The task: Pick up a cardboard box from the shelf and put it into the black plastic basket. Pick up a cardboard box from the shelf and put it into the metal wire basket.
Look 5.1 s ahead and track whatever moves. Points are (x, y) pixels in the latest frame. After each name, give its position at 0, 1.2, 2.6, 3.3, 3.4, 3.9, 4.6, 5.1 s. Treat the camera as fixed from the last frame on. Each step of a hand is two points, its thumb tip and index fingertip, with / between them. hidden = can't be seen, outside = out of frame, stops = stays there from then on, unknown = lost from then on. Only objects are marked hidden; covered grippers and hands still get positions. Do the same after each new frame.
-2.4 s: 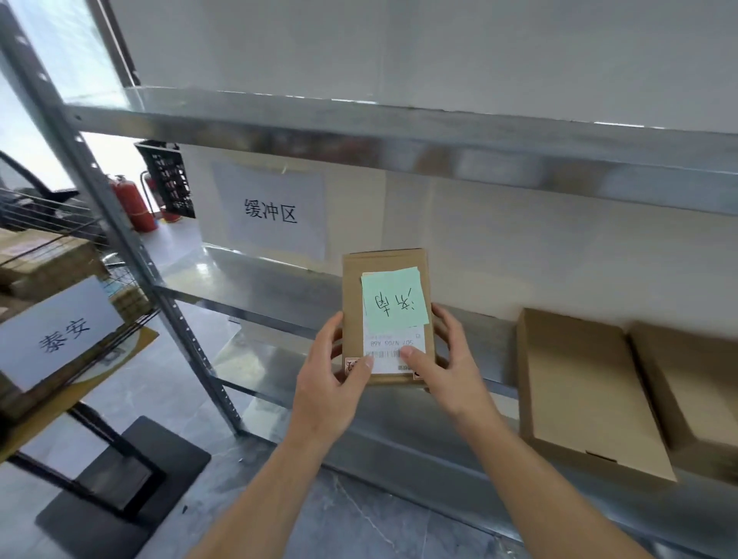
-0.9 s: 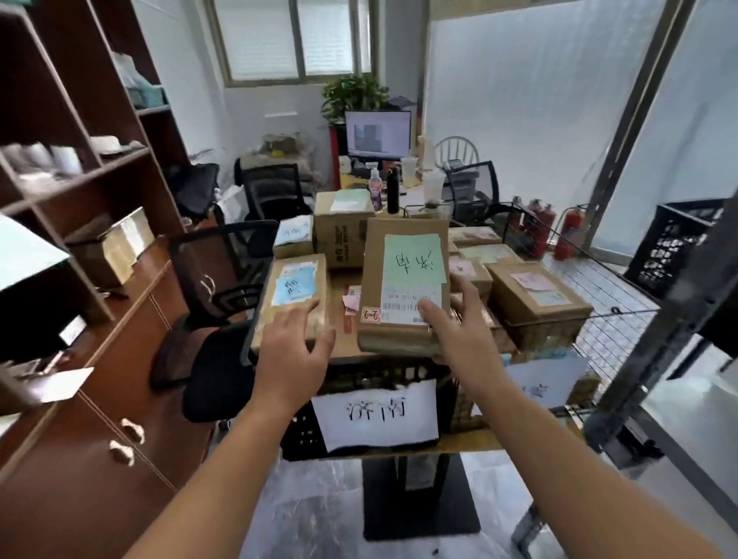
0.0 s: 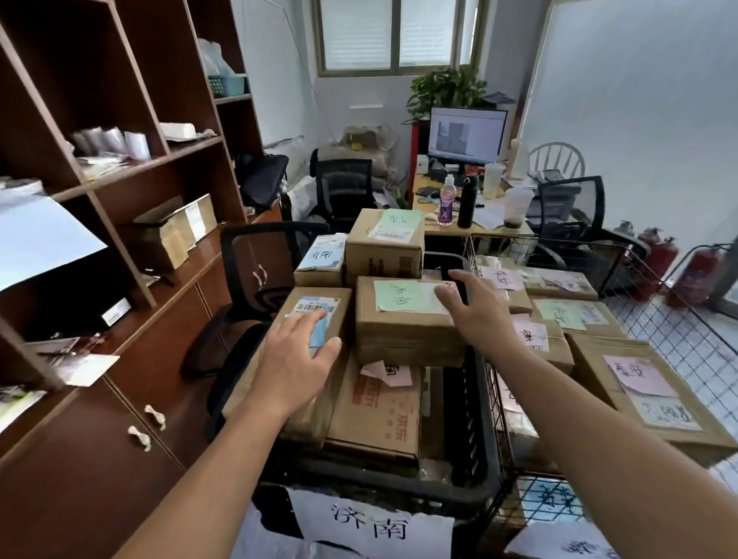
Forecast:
left hand: (335, 334)/(323, 305) (335, 349)/(342, 315) unknown
right hand: (438, 286)/(451, 271) (398, 365)/(425, 345) unknown

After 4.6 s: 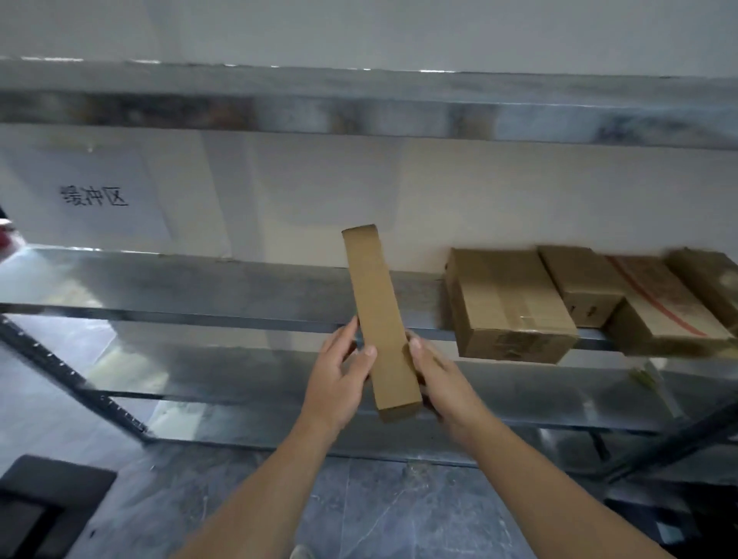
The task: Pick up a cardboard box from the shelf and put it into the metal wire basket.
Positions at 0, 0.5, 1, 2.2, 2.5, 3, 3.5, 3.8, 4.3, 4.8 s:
flat cardboard box with blue note: (382, 320) (310, 329) (94, 345) outside outside outside outside outside outside outside
left hand: (371, 339)/(362, 314) (286, 366)/(262, 330) (78, 413)/(16, 378) outside outside outside outside outside outside outside
right hand: (406, 340)/(392, 331) (352, 340)/(352, 309) (172, 343)/(166, 320) outside outside outside outside outside outside outside

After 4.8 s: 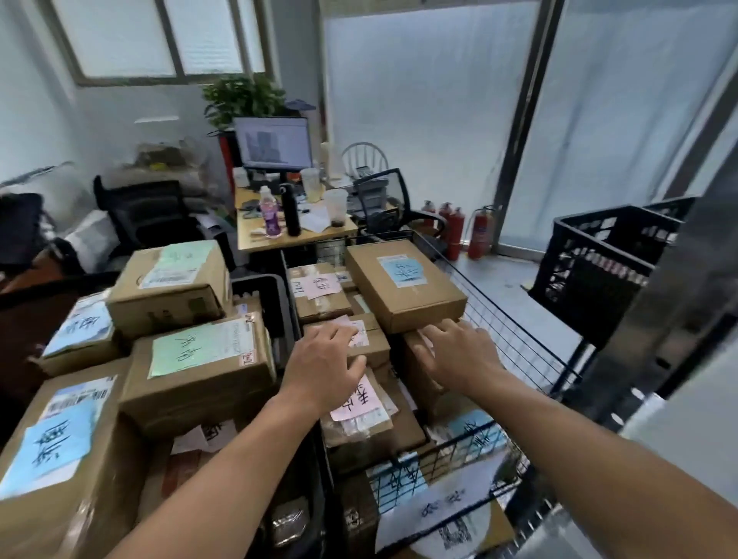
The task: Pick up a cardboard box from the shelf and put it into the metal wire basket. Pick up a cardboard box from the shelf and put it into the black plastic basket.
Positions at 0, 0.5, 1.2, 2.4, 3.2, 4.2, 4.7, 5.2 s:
left hand: (365, 352)/(356, 322) (451, 448)/(456, 399) unknown
right hand: (417, 344)/(427, 335) (527, 488)/(548, 474) unknown

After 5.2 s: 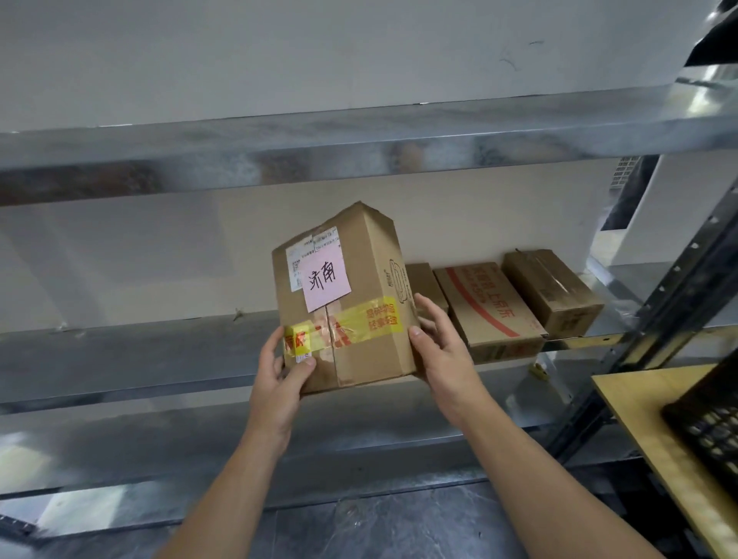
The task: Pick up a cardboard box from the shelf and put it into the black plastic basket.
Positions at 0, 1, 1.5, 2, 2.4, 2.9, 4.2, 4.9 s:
cardboard box with yellow tape and pink note: (344, 300) (90, 349) outside outside outside outside outside hidden
left hand: (314, 360)/(289, 329) (48, 424)/outside outside outside outside outside unknown
right hand: (410, 328)/(413, 295) (139, 376)/(177, 323) outside outside outside outside outside outside

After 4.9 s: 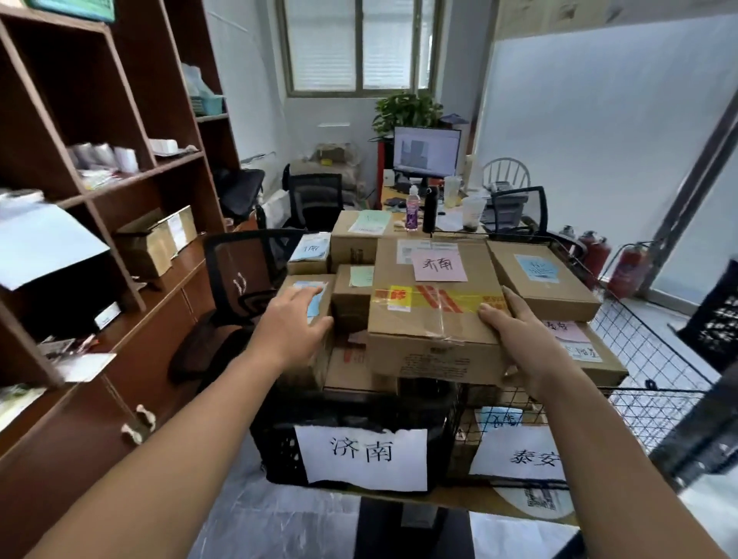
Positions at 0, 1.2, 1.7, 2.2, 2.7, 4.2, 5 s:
small cardboard box with green note: (355, 288) (376, 258) (314, 215) (323, 231) (410, 234) (414, 237) (416, 237)
cardboard box with yellow tape and pink note: (438, 305) (481, 275) (394, 314) (376, 335) (382, 325) stops
left hand: (329, 315)/(317, 284) (353, 286)/(350, 234) (317, 250)/(282, 203) (319, 265)/(289, 215) (399, 280)/(380, 226) (374, 249)/(370, 226) (372, 252)/(370, 227)
right hand: (480, 305)/(497, 284) (532, 306)/(542, 284) (431, 303)/(453, 280) (407, 332)/(426, 308) (410, 246)/(447, 226) (427, 226)/(434, 209) (421, 233)/(440, 215)

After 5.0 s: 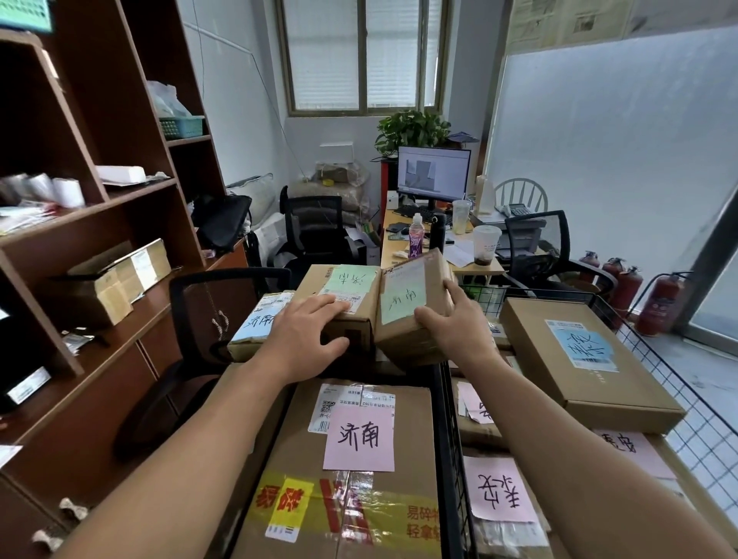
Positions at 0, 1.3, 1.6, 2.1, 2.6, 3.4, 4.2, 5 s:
small cardboard box with green note: (413, 305) (400, 307) (397, 320) (397, 320) hidden hidden hidden hidden
left hand: (347, 334)/(346, 295) (317, 345)/(325, 298) (308, 349)/(321, 307) outside/(605, 538) unknown
right hand: (418, 307)/(446, 276) (365, 344)/(388, 302) (393, 354)/(424, 333) outside unknown

